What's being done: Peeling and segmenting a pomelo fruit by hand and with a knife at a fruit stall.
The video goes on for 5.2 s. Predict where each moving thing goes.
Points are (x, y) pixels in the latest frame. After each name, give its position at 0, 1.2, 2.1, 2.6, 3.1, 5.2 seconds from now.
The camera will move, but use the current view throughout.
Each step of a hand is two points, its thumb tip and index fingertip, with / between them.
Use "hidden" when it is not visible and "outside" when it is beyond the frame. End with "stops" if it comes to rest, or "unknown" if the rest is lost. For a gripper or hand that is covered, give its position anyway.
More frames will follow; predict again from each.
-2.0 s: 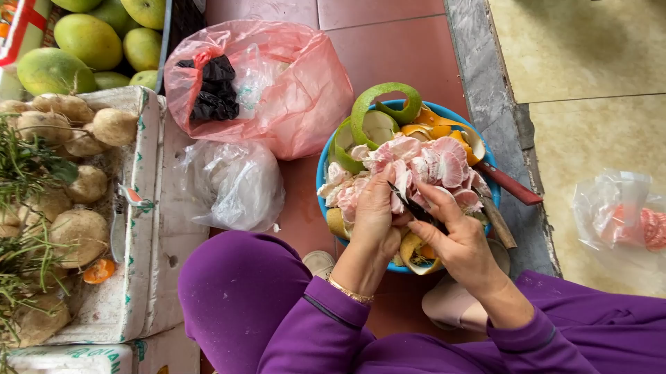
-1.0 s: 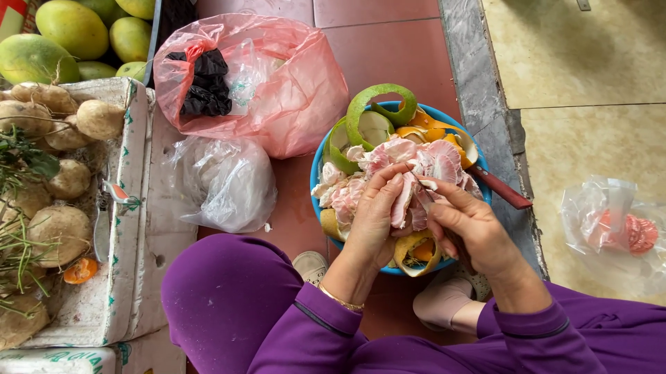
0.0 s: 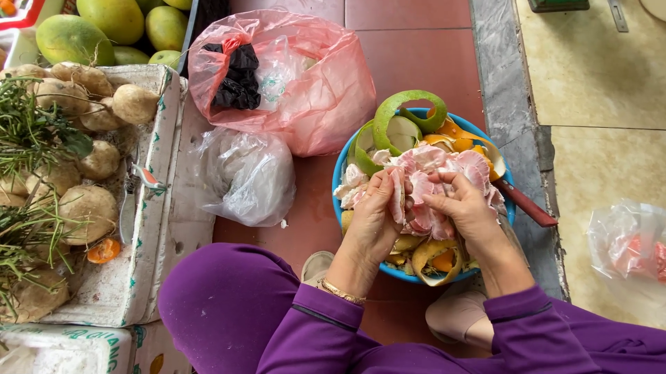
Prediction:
small dark paring knife: hidden (454, 200) (456, 183) (440, 207) (442, 209) hidden
pink pomelo segment: (400, 194) (415, 200) (424, 193) (403, 184) (399, 192) (402, 180)
left hand: (386, 173)/(395, 172) (403, 175)/(425, 173) (430, 194)/(434, 183) (388, 183)/(401, 156) (375, 174)/(405, 163) (391, 181)/(381, 170)
right hand: (427, 194)/(433, 181) (432, 199)/(430, 192) (436, 193)/(432, 201) (420, 203)/(421, 204) (420, 213)/(419, 210) unknown

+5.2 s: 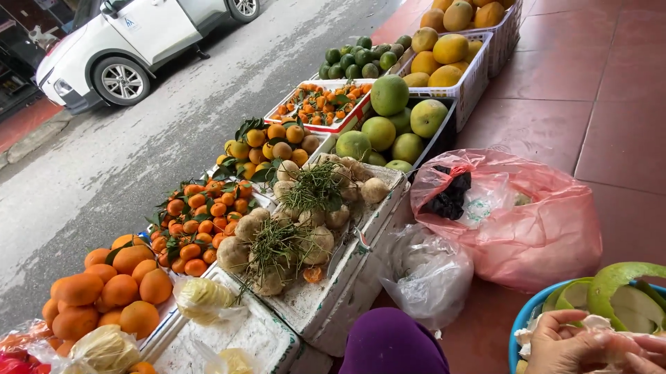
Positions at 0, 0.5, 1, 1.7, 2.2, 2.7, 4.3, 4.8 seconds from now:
pink pomelo segment: (614, 348) (622, 358) (630, 369) (629, 370) (637, 368) (636, 369) hidden (583, 347)
left hand: (599, 340)/(584, 324) (611, 334)/(611, 330) (614, 350)/(619, 346) (617, 348)/(612, 341) (633, 357)/(622, 344) (631, 357)/(622, 345) (606, 324)/(602, 322) (582, 314)/(587, 319)

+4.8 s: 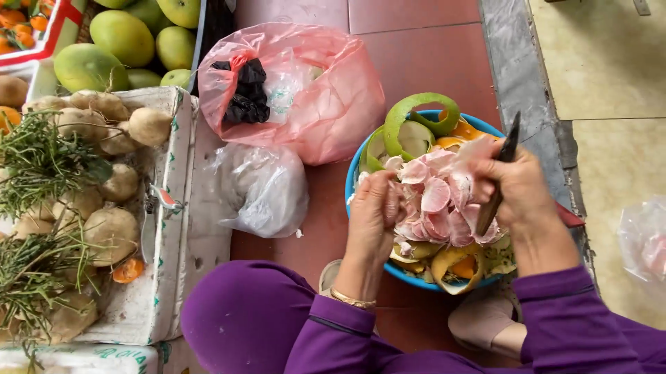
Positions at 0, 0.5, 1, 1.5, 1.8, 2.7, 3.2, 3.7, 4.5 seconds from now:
small dark paring knife: (501, 171) (452, 181) (435, 184) (451, 186) (432, 189) (429, 187) (425, 186) (410, 197) (417, 197)
pink pomelo segment: (392, 203) (393, 191) (404, 202) (403, 196) (400, 196) (392, 188) (396, 186) (398, 186) (402, 185)
left hand: (383, 173)/(389, 175) (362, 173)/(389, 162) (394, 188)/(396, 173) (393, 184)/(397, 168) (390, 182)/(390, 167) (382, 178)/(378, 163) (385, 178)/(383, 163) (394, 178)/(393, 161) (401, 180)/(399, 162)
right hand: (456, 163)/(476, 165) (421, 178)/(429, 159) (406, 192)/(412, 193) (423, 186)/(431, 183) (407, 194)/(412, 192) (401, 195)/(407, 186) (402, 198)/(407, 193) (394, 198)/(407, 196) (403, 199)/(408, 197)

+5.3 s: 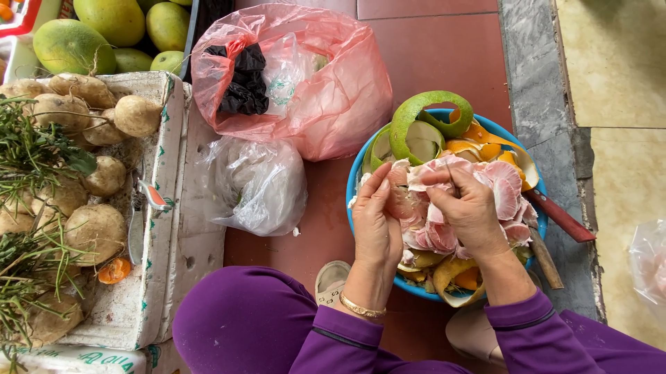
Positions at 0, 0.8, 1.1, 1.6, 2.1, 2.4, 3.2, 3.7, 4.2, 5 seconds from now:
small dark paring knife: (456, 189) (472, 191) (476, 175) (466, 238) (427, 244) (425, 242) (432, 243) (436, 244) (422, 231) (426, 231)
pink pomelo segment: (404, 199) (394, 195) (390, 202) (389, 203) (393, 204) (395, 204) (405, 209) (408, 213) (409, 220) (414, 220)
left hand: (386, 183)/(385, 165) (375, 180)/(383, 163) (370, 179)/(386, 170) (368, 178)/(380, 171) (370, 180)/(382, 182) (374, 181)/(384, 185) (384, 178)/(388, 176) (390, 183)/(396, 176) (393, 186)/(399, 181) (396, 188)/(399, 179)
right hand: (427, 189)/(424, 181) (437, 182)/(440, 178) (444, 177)/(449, 149) (470, 231)/(457, 198) (426, 266)/(417, 221) (425, 265)/(419, 221) (468, 218)/(454, 183) (432, 264)/(428, 219) (426, 254)/(417, 215) (428, 257)/(421, 221)

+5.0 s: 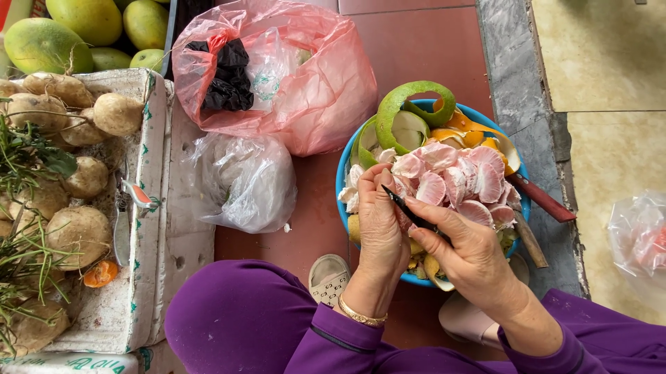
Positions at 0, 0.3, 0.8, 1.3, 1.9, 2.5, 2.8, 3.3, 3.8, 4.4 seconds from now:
small dark paring knife: (414, 215) (479, 217) (436, 232) (432, 217) (436, 235) (444, 238) (441, 231) (444, 233) (448, 235) (448, 222)
pink pomelo segment: (402, 206) (411, 204) (408, 209) (416, 212) (410, 208) (415, 211) (419, 212) (429, 220) (432, 220) (439, 233)
left hand: (382, 175)/(385, 168) (393, 178)/(403, 165) (398, 180)/(409, 167) (400, 185)/(412, 169) (394, 194)/(407, 173) (397, 191)/(412, 176) (400, 197)/(414, 180) (416, 197)/(431, 187) (418, 203)/(429, 183) (428, 207)/(440, 196)
right hand: (417, 240)/(408, 206) (473, 211)/(457, 184) (435, 256)/(427, 208) (438, 241)/(427, 212) (443, 264)/(433, 204) (441, 262)/(429, 208) (439, 255)/(427, 208) (499, 215)/(488, 186) (452, 262)/(441, 207) (462, 249)/(451, 221)

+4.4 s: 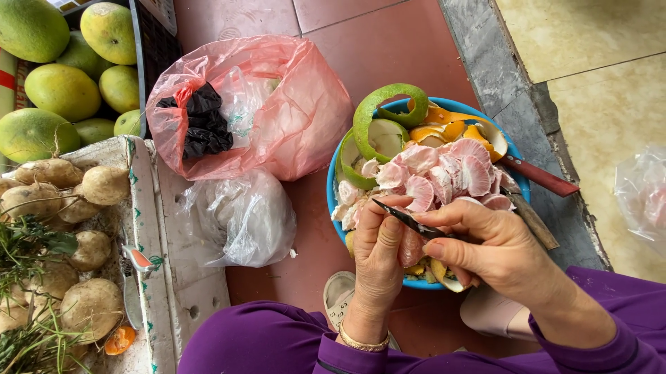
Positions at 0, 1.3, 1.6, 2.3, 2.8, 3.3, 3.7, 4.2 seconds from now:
small dark paring knife: (418, 226) (419, 194) (431, 193) outside outside outside outside outside
pink pomelo segment: (410, 241) (360, 223) (397, 217) outside outside hidden hidden hidden
clear plastic bag with pomelo pieces: (642, 197) (642, 197) (642, 197) (642, 197) outside outside outside outside
left hand: (393, 216)/(406, 201) (336, 199)/(348, 177) (341, 201)/(361, 168) (436, 184)/(430, 160) (626, 209)/(629, 210) outside (528, 309)/(539, 294) (427, 266)/(429, 246)
right hand: (436, 252)/(421, 225) (386, 204)/(399, 147) (401, 206)/(411, 150) outside outside (661, 198)/outside outside outside

